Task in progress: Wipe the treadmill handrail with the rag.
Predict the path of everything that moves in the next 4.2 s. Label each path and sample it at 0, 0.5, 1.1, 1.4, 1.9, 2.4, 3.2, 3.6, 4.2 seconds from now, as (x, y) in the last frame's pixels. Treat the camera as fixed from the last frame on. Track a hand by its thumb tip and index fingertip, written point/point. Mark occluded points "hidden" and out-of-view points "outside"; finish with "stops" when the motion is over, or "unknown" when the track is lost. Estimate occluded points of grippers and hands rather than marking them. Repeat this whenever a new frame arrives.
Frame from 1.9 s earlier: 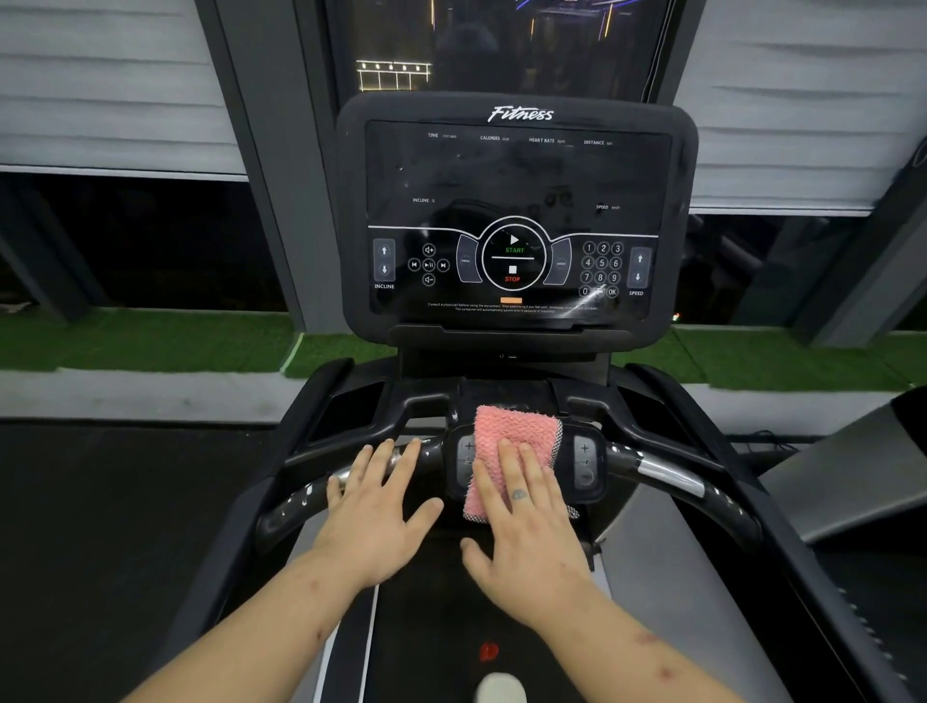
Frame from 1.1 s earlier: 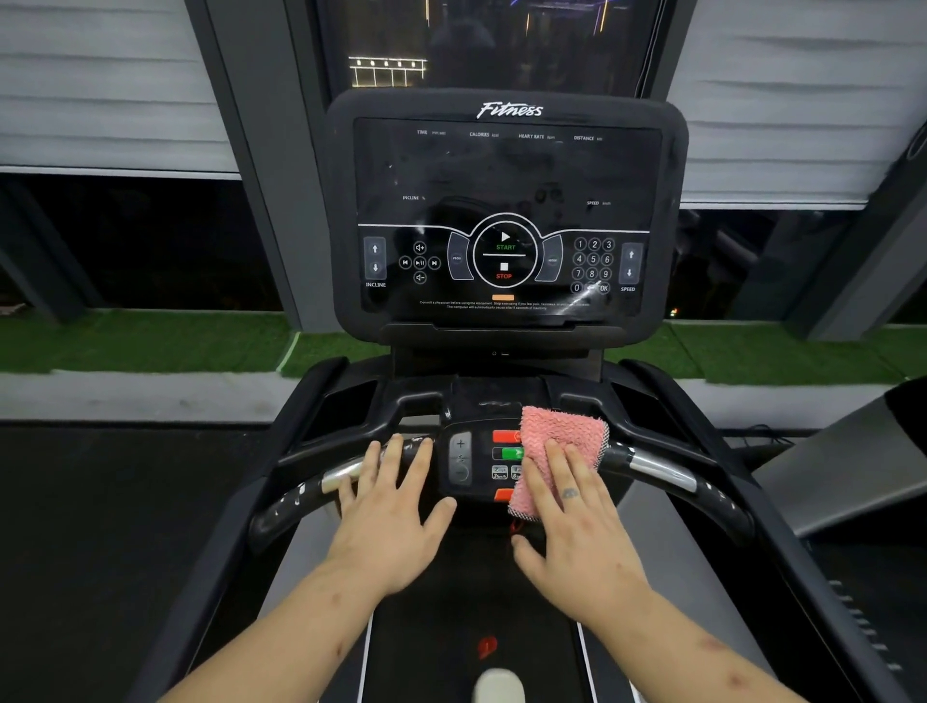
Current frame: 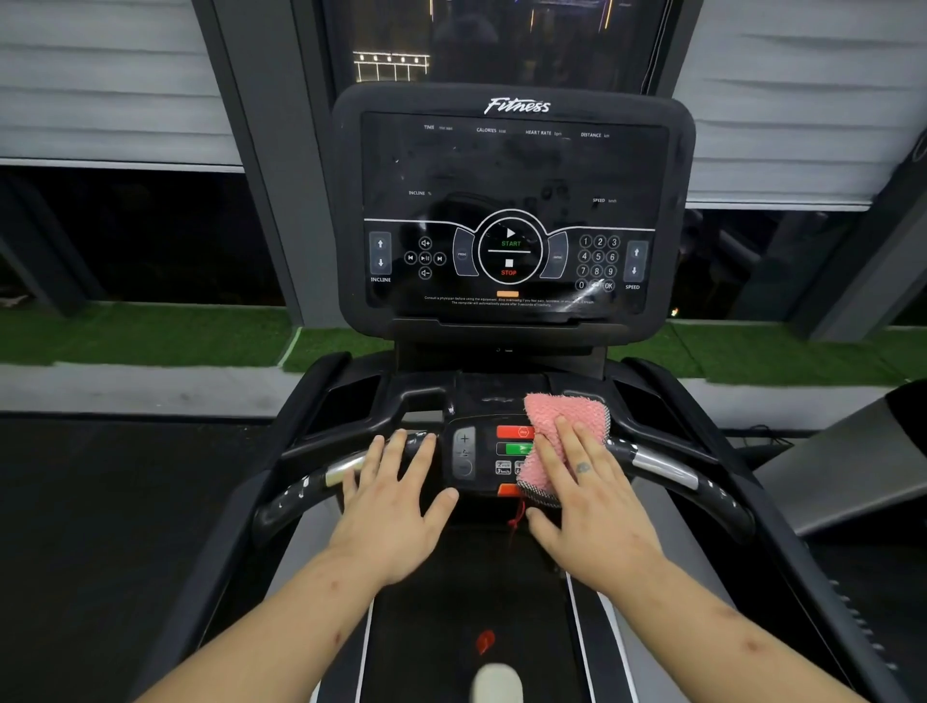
pink rag: (563, 445) (495, 440) (557, 443) (498, 444) (554, 446) (503, 443) (543, 470) (488, 471) (567, 459)
right hand: (527, 504)/(545, 426) (455, 502)/(463, 423) (514, 514)/(531, 436) (460, 515)/(466, 433) (522, 521)/(531, 443) (454, 503)/(470, 428) (498, 549)/(515, 465) (456, 554)/(463, 473) (528, 524)/(549, 451)

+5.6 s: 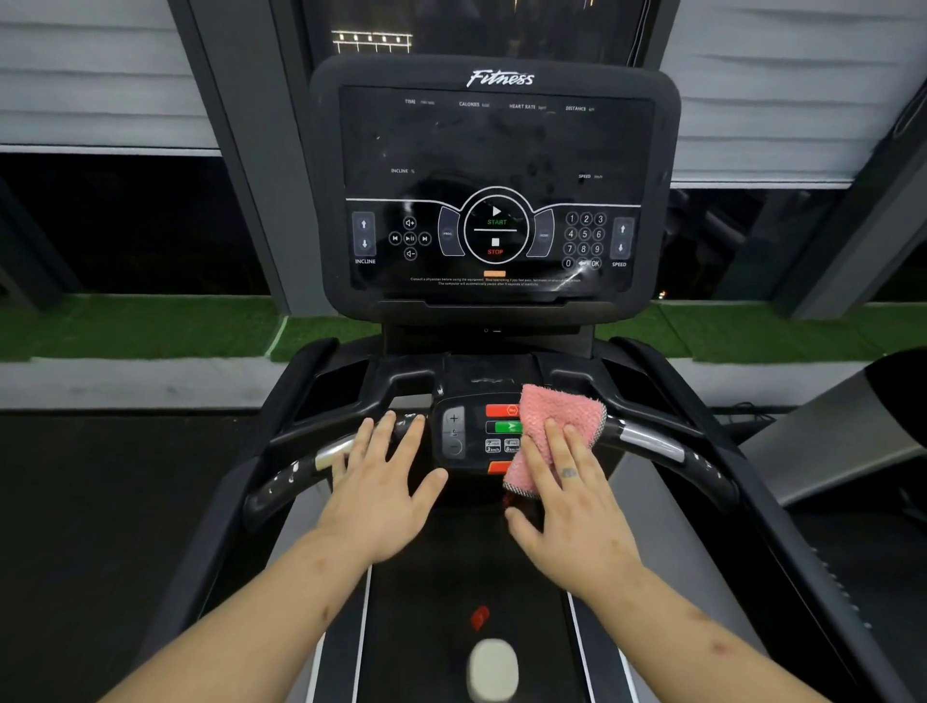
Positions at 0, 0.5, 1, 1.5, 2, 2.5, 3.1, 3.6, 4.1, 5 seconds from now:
pink rag: (555, 438) (542, 424) (542, 448) (527, 440) (510, 419) (507, 452) (494, 447) (476, 425) (471, 447) (464, 431)
right hand: (511, 505)/(532, 431) (493, 473)/(516, 403) (494, 515)/(513, 440) (485, 509)/(502, 435) (464, 477)/(482, 405) (468, 524)/(479, 448) (453, 522)/(464, 443) (435, 485)/(446, 415) (439, 520)/(442, 441) (434, 497)/(436, 419)

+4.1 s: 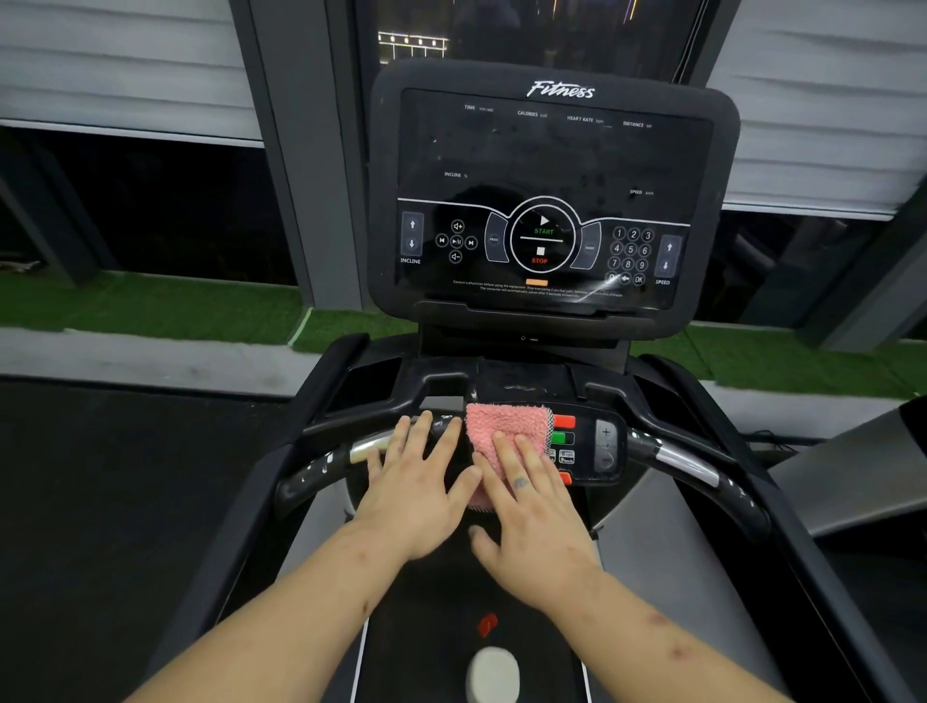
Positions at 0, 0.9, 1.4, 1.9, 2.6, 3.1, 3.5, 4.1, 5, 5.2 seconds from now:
pink rag: (508, 454) (504, 437) (512, 468) (503, 464) (505, 469) (507, 465) (528, 475) (558, 480) (544, 473) (531, 468)
left hand: (473, 465)/(453, 415) (461, 474)/(449, 419) (447, 474)/(444, 419) (451, 473)/(445, 416) (450, 472)/(445, 417) (437, 479)/(446, 415) (434, 478)/(445, 415) (434, 478)/(445, 415) (467, 479)/(446, 416) (469, 475)/(446, 417)
right hand: (473, 524)/(480, 445) (470, 501)/(477, 423) (487, 551)/(493, 470) (495, 540)/(484, 467) (510, 547)/(494, 475) (506, 547)/(494, 475) (539, 555)/(520, 487) (575, 553)/(550, 490) (524, 550)/(520, 473) (498, 533)/(505, 458)

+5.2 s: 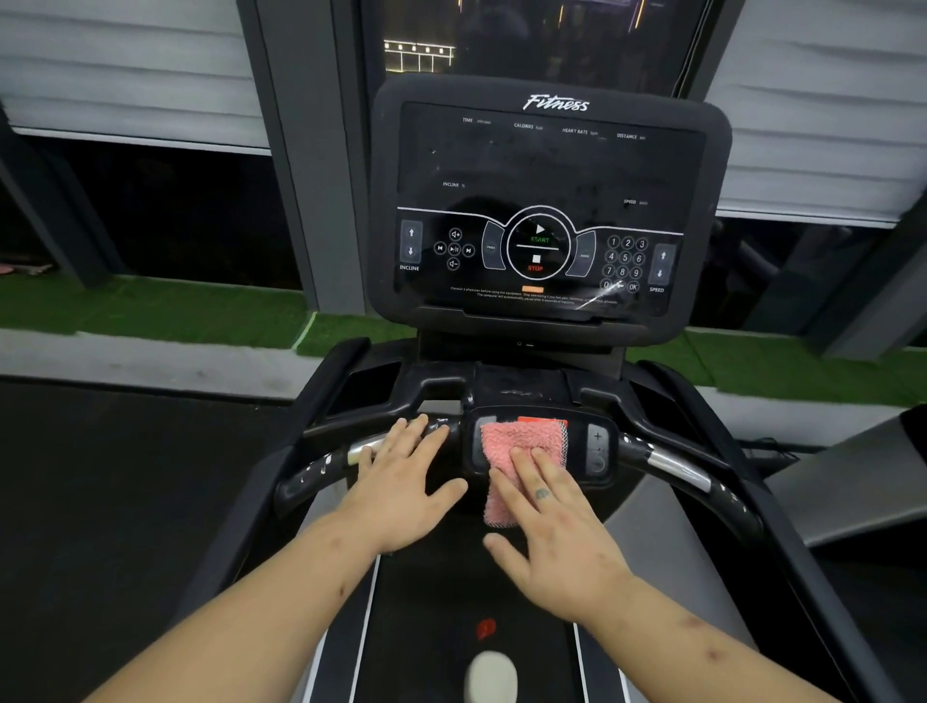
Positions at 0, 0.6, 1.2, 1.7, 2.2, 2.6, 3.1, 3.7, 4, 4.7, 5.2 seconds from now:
pink rag: (523, 470) (531, 473) (579, 484) (534, 475) (523, 472) (525, 479) (530, 482) (516, 483) (526, 483) stops
right hand: (489, 533)/(498, 461) (488, 534)/(506, 462) (539, 547)/(562, 473) (506, 539)/(514, 472) (501, 495)/(510, 452) (526, 498)/(509, 465) (532, 501)/(510, 473) (508, 500)/(495, 473) (516, 498)/(504, 472) (516, 501)/(504, 472) (524, 501)/(506, 466)

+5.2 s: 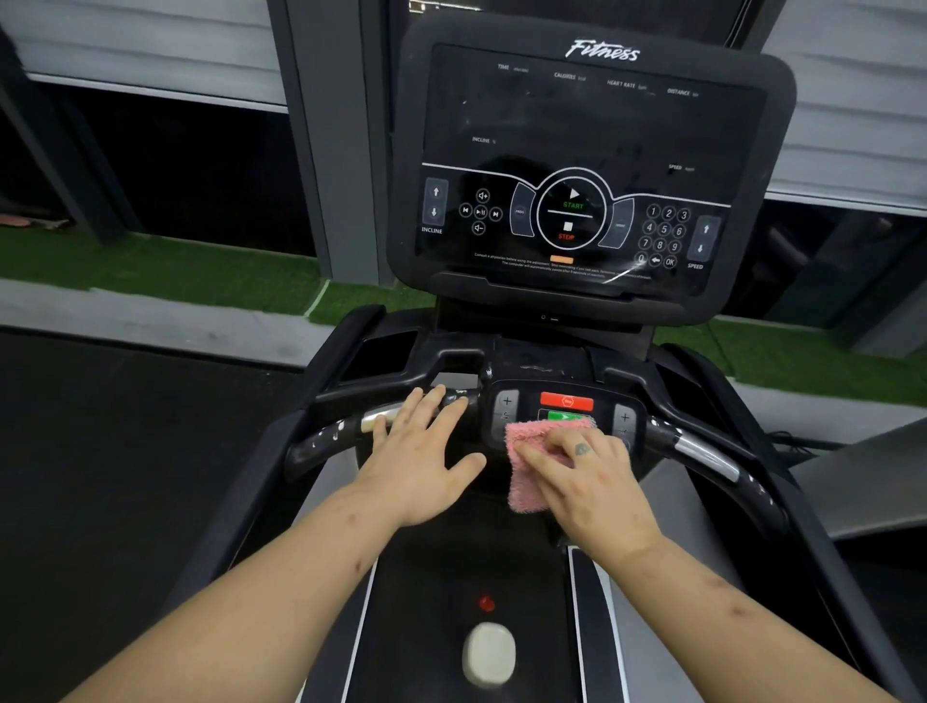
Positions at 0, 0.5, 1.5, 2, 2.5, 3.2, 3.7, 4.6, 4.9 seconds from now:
pink rag: (547, 461) (532, 434) (532, 441) (526, 433) (526, 427) (533, 430) (528, 429) (550, 430) (546, 428)
left hand: (479, 451)/(460, 392) (480, 450)/(460, 392) (479, 450)/(460, 391) (478, 449)/(460, 392) (479, 449)/(459, 391) (479, 449)/(459, 389) (480, 449)/(459, 389) (492, 430)/(471, 380) (508, 433)/(479, 372)
right hand: (543, 480)/(526, 442) (514, 431)/(510, 398) (519, 447)/(523, 411) (508, 438)/(513, 398) (508, 428)/(516, 387) (522, 427)/(527, 387) (508, 423)/(513, 387) (541, 421)/(552, 384) (533, 422)/(542, 383)

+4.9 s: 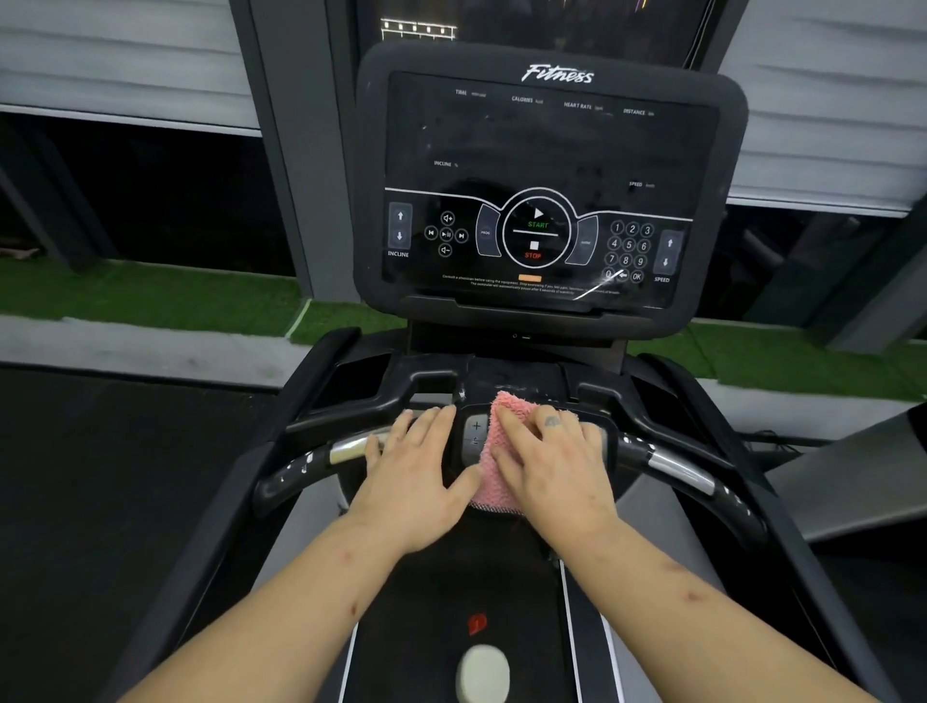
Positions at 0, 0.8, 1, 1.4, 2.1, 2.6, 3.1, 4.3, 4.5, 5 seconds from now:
pink rag: (517, 452) (524, 452) (523, 454) (542, 455) (566, 458) (559, 458) (593, 464) (506, 450) (504, 450) (538, 457)
right hand: (504, 446)/(511, 406) (509, 452)/(517, 408) (511, 447)/(518, 407) (527, 448)/(537, 410) (557, 452)/(567, 415) (549, 452)/(556, 414) (584, 458)/(595, 419) (478, 461)/(486, 408) (482, 465)/(487, 411) (515, 468)/(526, 418)

